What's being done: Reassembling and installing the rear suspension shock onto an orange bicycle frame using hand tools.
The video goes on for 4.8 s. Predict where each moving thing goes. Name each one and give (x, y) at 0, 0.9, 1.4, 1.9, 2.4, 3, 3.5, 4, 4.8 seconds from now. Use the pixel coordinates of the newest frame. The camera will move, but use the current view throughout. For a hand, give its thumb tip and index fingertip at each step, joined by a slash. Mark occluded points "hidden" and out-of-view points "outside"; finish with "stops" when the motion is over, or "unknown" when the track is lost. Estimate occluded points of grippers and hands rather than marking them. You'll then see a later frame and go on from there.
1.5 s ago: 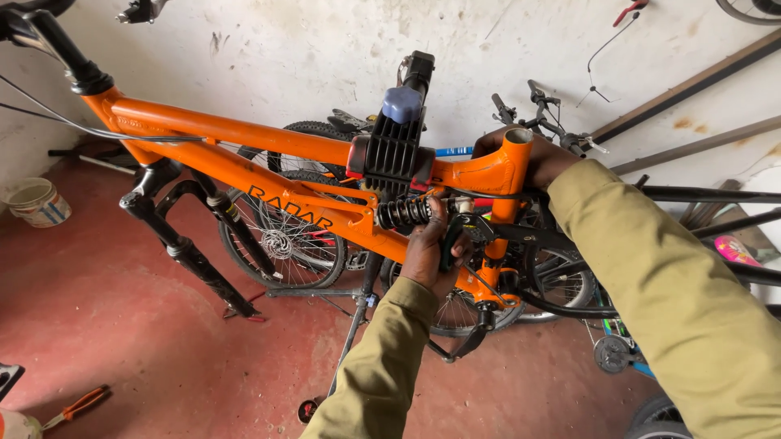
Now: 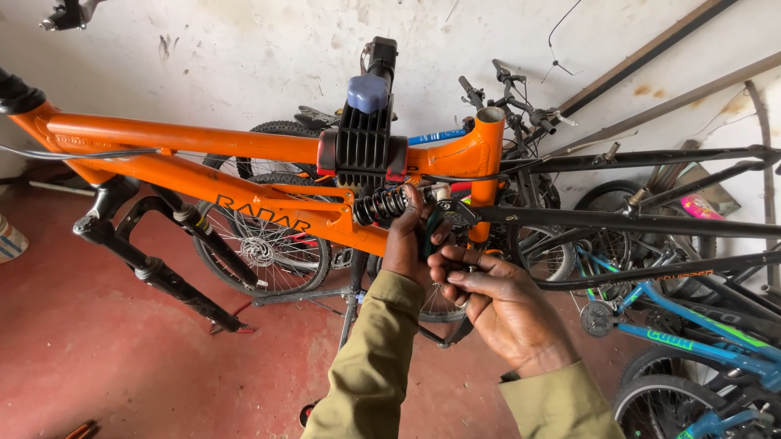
left hand: (410, 185)/(422, 220) (413, 188)/(437, 185) (412, 188)/(430, 186) (422, 182)/(449, 192) (421, 188)/(438, 210) (420, 183)/(443, 197) (414, 182)/(433, 179) (413, 183)/(441, 175) (415, 186)/(432, 182)
right hand: (453, 275)/(442, 257) (463, 225)/(463, 229) (463, 229)/(462, 238) (437, 203)/(432, 216) (440, 206)/(433, 217) (440, 204)/(435, 210) (444, 212)/(434, 213) (454, 219)/(448, 211) (453, 236)/(446, 218)

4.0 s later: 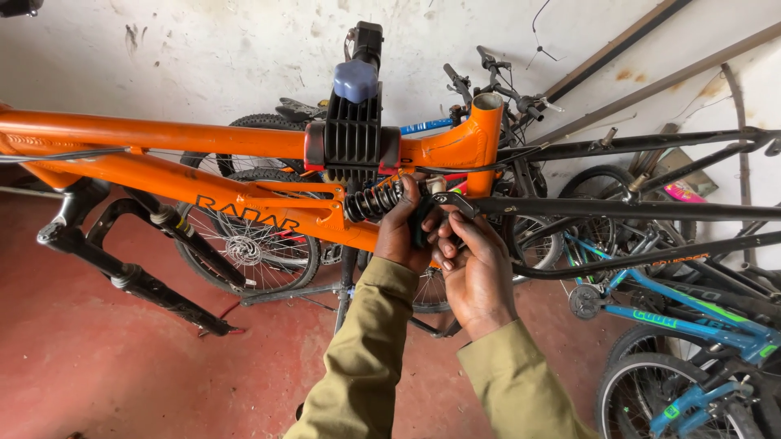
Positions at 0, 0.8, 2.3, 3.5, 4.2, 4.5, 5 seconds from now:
teal-handled hand tool: (419, 227) (418, 227) (448, 234) (449, 239) (445, 234) (445, 237) (435, 230)
left hand: (407, 178)/(435, 168) (409, 181)/(426, 176) (403, 175)/(421, 175) (401, 177)/(424, 172) (403, 176)/(426, 170) (407, 176)/(430, 169) (385, 179)/(419, 172)
right hand: (452, 215)/(445, 206) (452, 234)/(445, 215) (446, 245)/(449, 248) (474, 254)/(466, 257) (461, 244)/(458, 232) (454, 222)/(451, 212) (453, 212)/(451, 210)

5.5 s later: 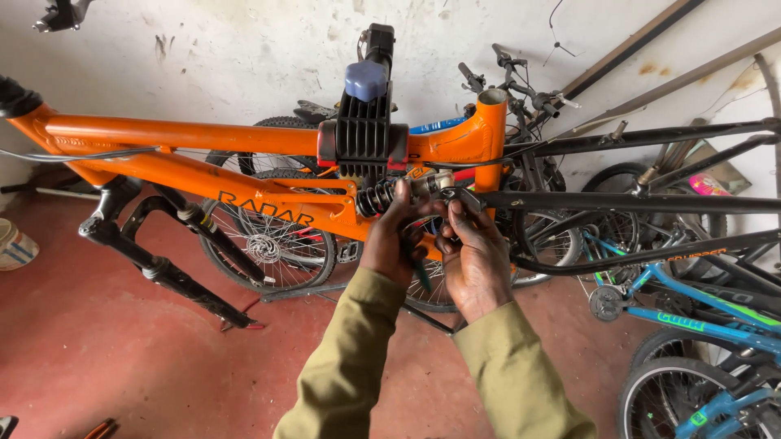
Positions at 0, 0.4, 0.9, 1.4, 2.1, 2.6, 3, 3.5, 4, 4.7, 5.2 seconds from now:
coil spring rear shock: (395, 193) (417, 192) (420, 187) (424, 182) (414, 189) (398, 190) stops
teal-handled hand tool: (420, 268) (336, 247) (332, 234) (333, 238) (347, 248) (436, 276) (441, 257) (440, 252) (439, 251) (449, 254) (447, 249)
left hand: (403, 177)/(431, 190) (418, 207)/(408, 191) (419, 197)/(412, 171) (427, 190)/(423, 180) (423, 189)/(413, 174) (398, 176)/(436, 204) (415, 176)/(431, 167) (416, 174)/(435, 160) (417, 177)/(433, 163) (418, 175)/(439, 167) (414, 174)/(433, 163)
right hand: (452, 205)/(455, 201) (459, 205)/(457, 200) (459, 204)/(460, 202) (459, 203)/(460, 201) (448, 223)/(448, 217) (450, 216)/(449, 208) (443, 201)/(452, 205) (441, 194)/(440, 204) (441, 201)/(442, 200) (444, 193)/(439, 206) (439, 190)/(437, 206)

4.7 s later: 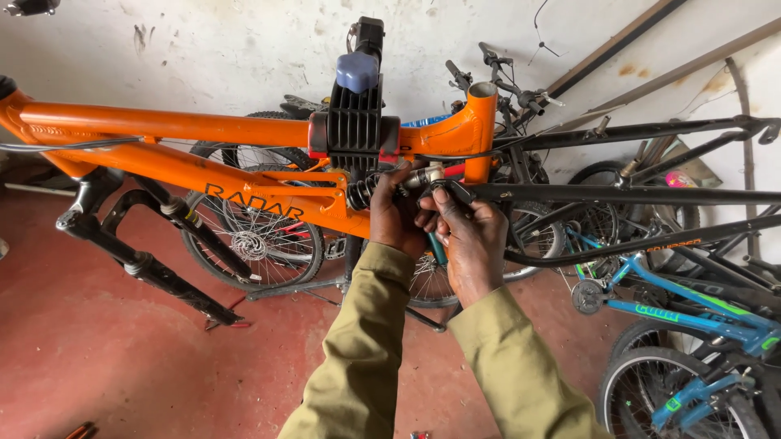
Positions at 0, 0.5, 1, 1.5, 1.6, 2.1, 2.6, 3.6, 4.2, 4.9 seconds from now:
teal-handled hand tool: (437, 248) (435, 243) (436, 249) (445, 255) (445, 255) (445, 257) (446, 259) (400, 307) (404, 281) (408, 251)
small metal bolt: hidden hidden hidden hidden hidden (465, 234) (482, 253) (440, 248) (427, 247) hidden
left hand: (407, 169)/(427, 162) (402, 168)/(421, 158) (403, 167)/(423, 159) (420, 175)/(433, 185) (424, 176)/(435, 189) (435, 179)/(437, 213) (425, 181)/(435, 183) (382, 221)/(396, 236) (376, 219)/(382, 230) (335, 191)/(350, 183)
right hand: (432, 187)/(427, 199) (428, 184)/(425, 199) (433, 184)/(433, 207) (436, 190)/(437, 209) (435, 191)/(435, 208) (451, 213)/(449, 208) (480, 217)/(466, 225) (444, 233)/(427, 234) (430, 217)/(416, 230) (559, 204)/(545, 264)

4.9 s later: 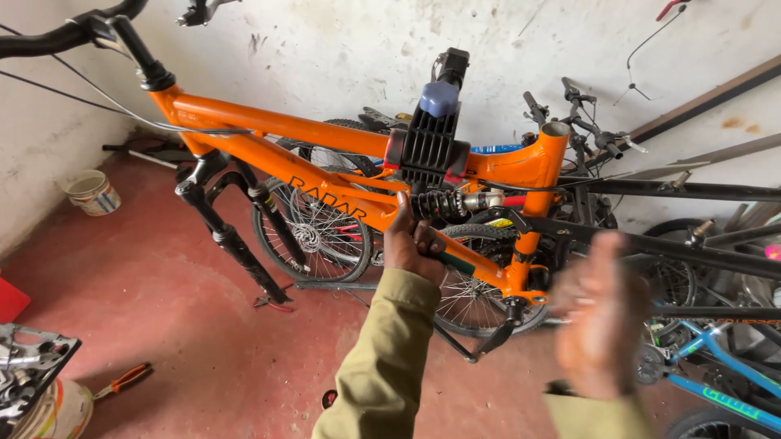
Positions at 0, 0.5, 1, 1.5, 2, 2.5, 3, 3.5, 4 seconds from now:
teal-handled hand tool: (455, 262) (472, 261) (473, 258) (469, 262) (474, 252) (466, 259) (456, 260) (456, 264) (445, 269)
black rear swingarm: (683, 251) (686, 259) (691, 260) (687, 260) (685, 259) (655, 249) stops
left hand: (398, 195)/(413, 190) (423, 199)/(426, 209) (435, 199)/(430, 212) (427, 213)/(425, 203) (419, 198)/(421, 199) (421, 196)/(424, 198) (415, 195)/(407, 220) (414, 198)/(407, 230) (414, 200)/(403, 243)
right hand: (613, 239)/(590, 296) (733, 189)/(730, 249) (740, 200)/(723, 247) (732, 198)/(751, 269) (742, 202)/(740, 257) (491, 264)/(477, 270) (455, 216)/(457, 208) (449, 231)/(436, 222) (456, 250)/(441, 232)

